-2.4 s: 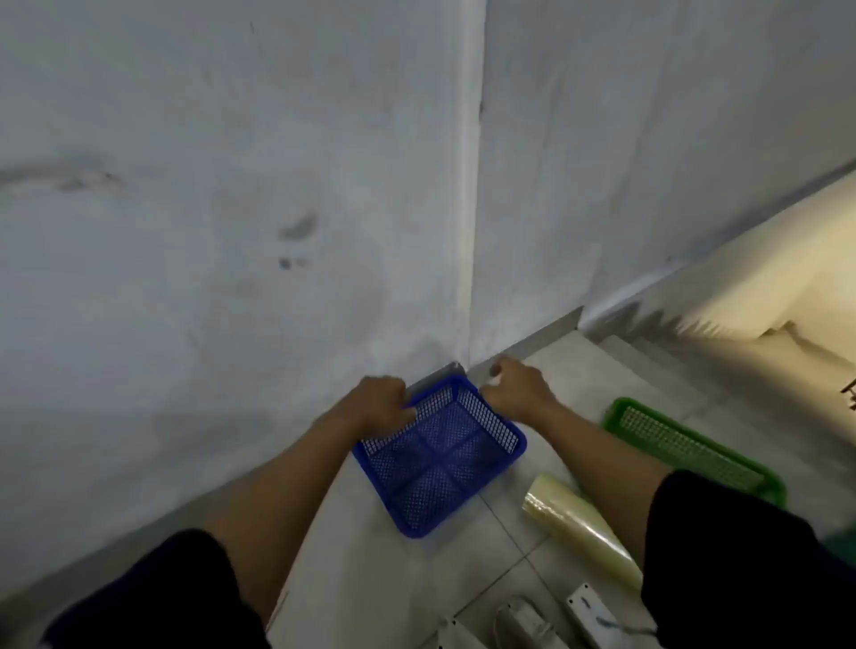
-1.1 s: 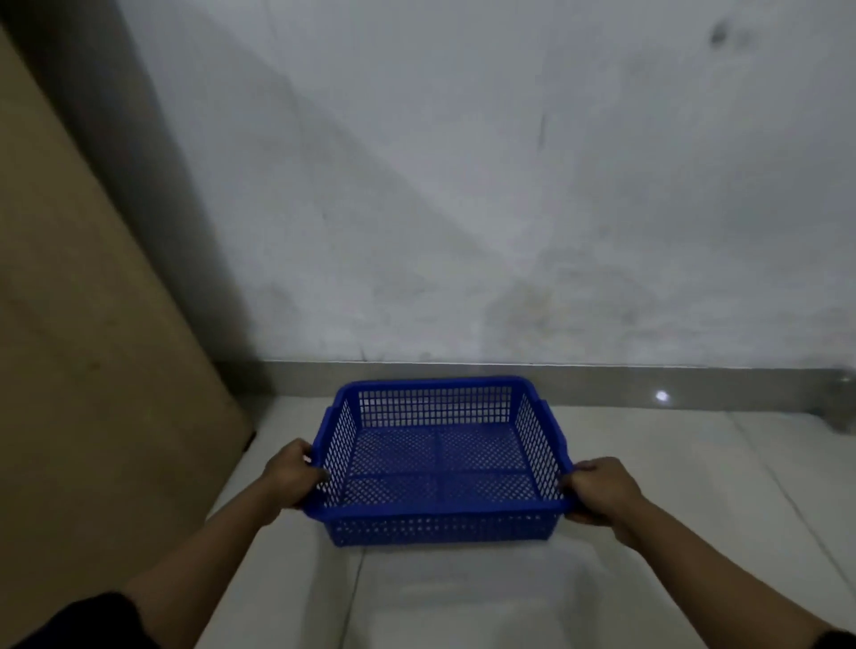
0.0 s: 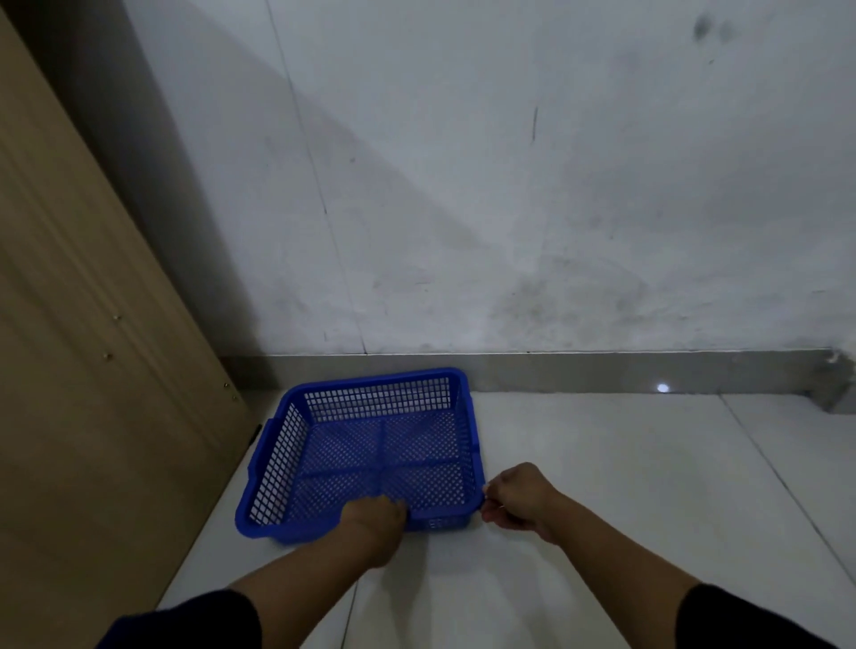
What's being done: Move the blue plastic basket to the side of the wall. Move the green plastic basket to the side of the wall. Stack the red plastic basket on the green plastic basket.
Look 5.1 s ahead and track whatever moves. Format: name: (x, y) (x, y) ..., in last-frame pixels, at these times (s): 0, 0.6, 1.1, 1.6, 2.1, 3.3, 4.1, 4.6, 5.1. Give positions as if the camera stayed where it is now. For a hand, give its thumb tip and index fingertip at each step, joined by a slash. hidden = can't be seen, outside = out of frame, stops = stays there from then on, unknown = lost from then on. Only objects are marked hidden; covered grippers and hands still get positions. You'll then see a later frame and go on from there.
blue plastic basket: (364, 455) (509, 407) stops
green plastic basket: outside outside outside outside outside (613, 454) hidden hidden (684, 547)
left hand: (381, 531)/(392, 500) (784, 436)/(758, 400) outside outside (834, 515)/outside (642, 508)/(632, 496) outside unknown
right hand: (485, 490)/(485, 502) outside outside outside outside (755, 554)/(748, 520) unknown

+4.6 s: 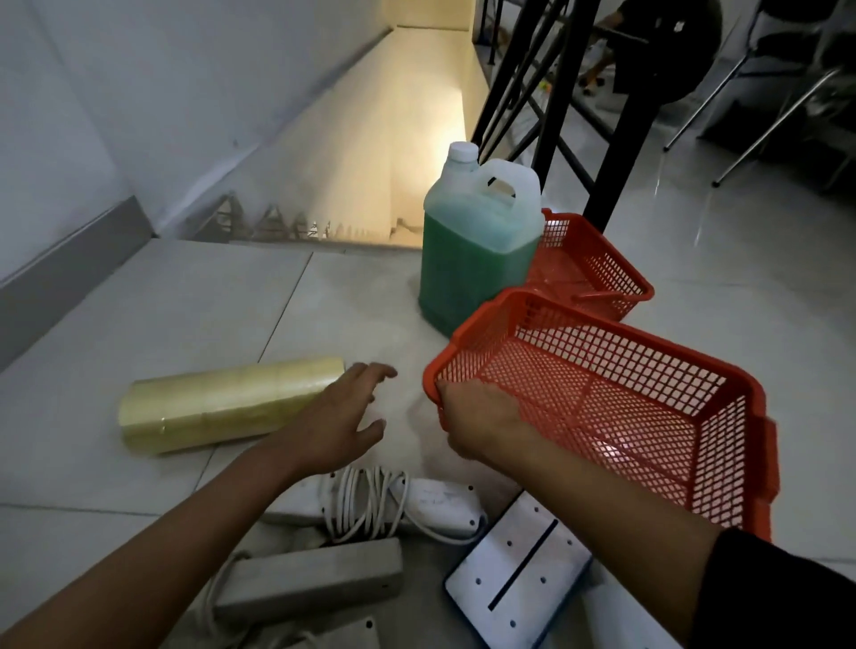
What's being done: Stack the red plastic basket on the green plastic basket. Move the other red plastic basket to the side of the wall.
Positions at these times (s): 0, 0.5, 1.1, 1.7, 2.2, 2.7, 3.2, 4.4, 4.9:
red plastic basket: (609, 408) (408, 354) outside outside outside outside outside stops
red plastic basket: (586, 268) (586, 268) (586, 268) (586, 268) (586, 268) (586, 268) (586, 268) (639, 358) (644, 377)
left hand: (387, 416)/(399, 367) (257, 459)/(262, 396) outside outside outside outside (381, 365)/(372, 339) (557, 362)/(582, 323) (635, 412)/(629, 395)
right hand: (459, 416)/(443, 395) (237, 441)/(231, 413) outside outside outside outside (458, 333)/(468, 334) (601, 392)/(595, 384) (701, 443)/(702, 414)

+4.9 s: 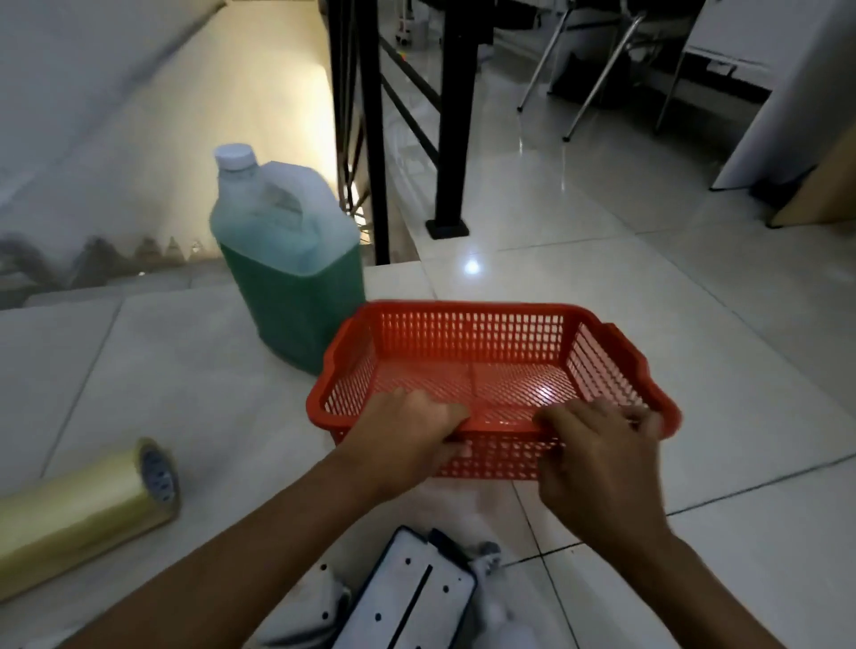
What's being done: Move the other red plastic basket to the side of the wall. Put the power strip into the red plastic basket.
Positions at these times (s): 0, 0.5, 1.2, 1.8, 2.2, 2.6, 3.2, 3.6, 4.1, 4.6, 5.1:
red plastic basket: (492, 385) outside hidden hidden hidden hidden hidden hidden hidden hidden hidden
left hand: (473, 442)/(470, 419) outside unknown
right hand: (545, 459)/(542, 426) (64, 462)/(76, 428) unknown

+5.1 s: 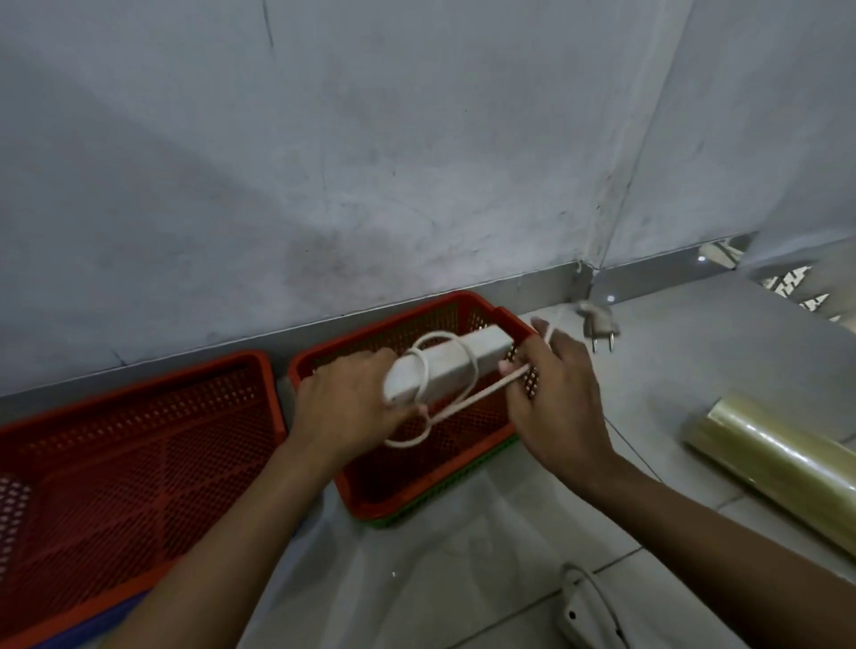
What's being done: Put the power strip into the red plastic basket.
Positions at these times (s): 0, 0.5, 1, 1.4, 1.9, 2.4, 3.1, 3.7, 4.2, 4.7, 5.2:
white power strip: (428, 371) (373, 393) (359, 398) (371, 415) (407, 416) (450, 438) (438, 448) stops
white power strip: (599, 622) (599, 622) (599, 622) (599, 622) (599, 622) (599, 622) outside (583, 486) (440, 372) (415, 397) (420, 394)
left hand: (429, 401)/(392, 369) (390, 430)/(360, 416) (363, 437)/(356, 427) (412, 451)/(399, 412) (411, 467)/(410, 464) (406, 477)/(416, 429) (576, 579)/(564, 514) (604, 559)/(591, 520) (422, 422)/(411, 346) (413, 424)/(402, 384) (543, 417)/(520, 368)
right hand: (506, 363)/(510, 365) (384, 395)/(382, 371) (368, 428)/(374, 395) (398, 434)/(407, 405) (516, 477)/(507, 442) (496, 503)/(491, 450) outside/(590, 555) (621, 369)/(628, 373) (490, 405)/(505, 331) (470, 466)/(464, 418) (569, 486)/(569, 422)

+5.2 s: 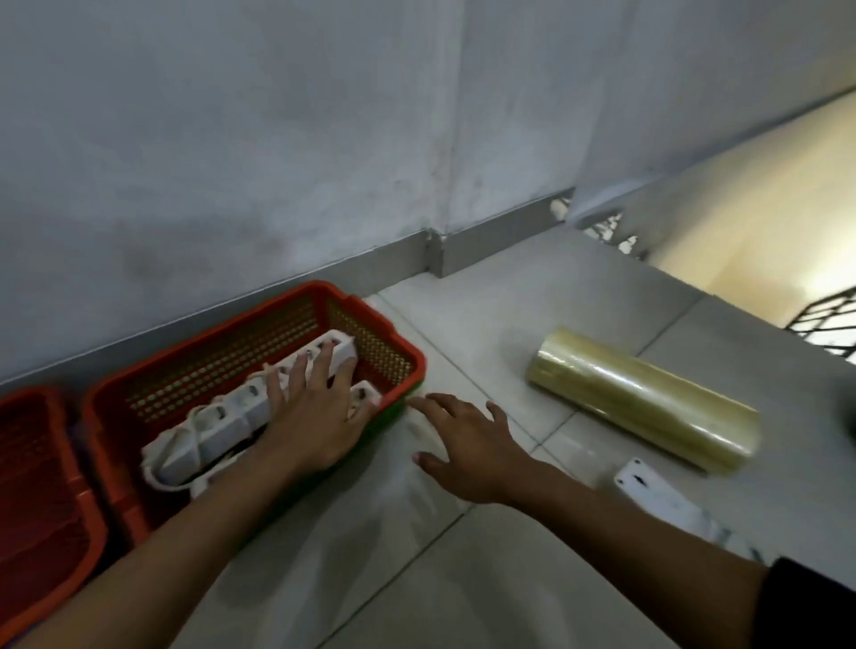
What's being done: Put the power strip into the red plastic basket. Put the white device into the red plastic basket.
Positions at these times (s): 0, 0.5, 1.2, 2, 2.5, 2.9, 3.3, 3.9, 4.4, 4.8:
white power strip with thick coiled cord: (695, 519) (755, 572) (661, 441) (233, 350) (214, 366) (211, 366) (241, 352) stops
white and blue flat device: hidden outside outside outside outside outside outside outside outside (738, 493)
left hand: (377, 389)/(355, 344) (619, 400)/(613, 355) (622, 461)/(582, 435) (255, 390)/(229, 333) (248, 370)/(198, 322) (287, 361)/(226, 325) (546, 408)/(510, 364) outside outside/(814, 597) (651, 543)/(658, 418)
right hand: (410, 448)/(407, 387) (648, 563)/(660, 472) (602, 376)/(632, 342) (316, 415)/(311, 400) (321, 453)/(325, 433) (335, 465)/(326, 413) (575, 489)/(581, 423) outside outside/(841, 608) (677, 553)/(677, 418)

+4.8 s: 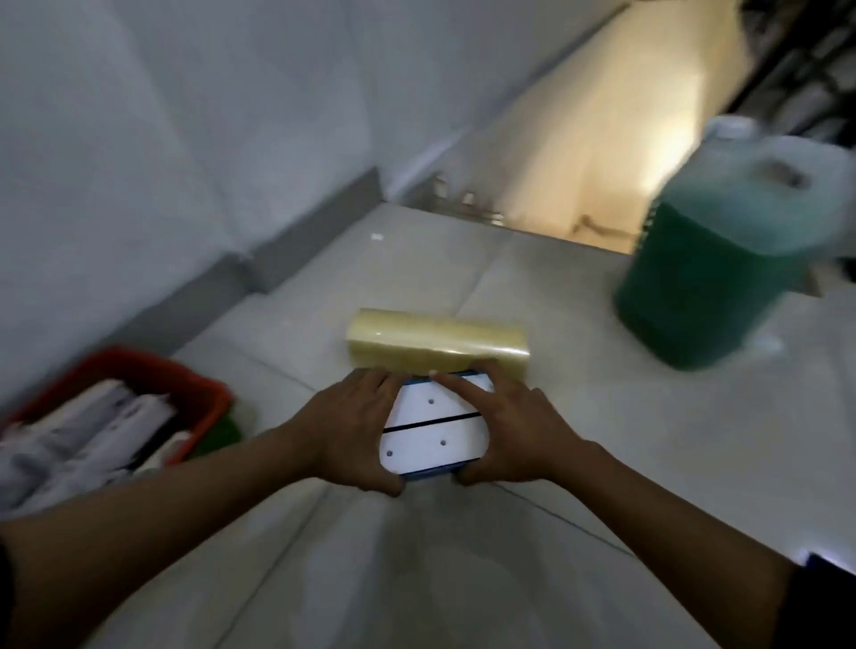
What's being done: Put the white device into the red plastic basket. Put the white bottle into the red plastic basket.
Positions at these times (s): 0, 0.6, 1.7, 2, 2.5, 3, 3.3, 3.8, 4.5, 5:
white and blue flat device: (431, 424) outside outside stops
left hand: (414, 485)/(418, 373) outside outside (267, 499)/(278, 437) outside/(658, 611) outside/(656, 644) (608, 635)/(545, 547) (94, 560)/(59, 474) outside outside
right hand: (452, 480)/(432, 368) outside outside (288, 525)/(305, 455) outside/(798, 617) outside/(696, 556) (519, 547)/(569, 448) outside/(70, 411) outside outside

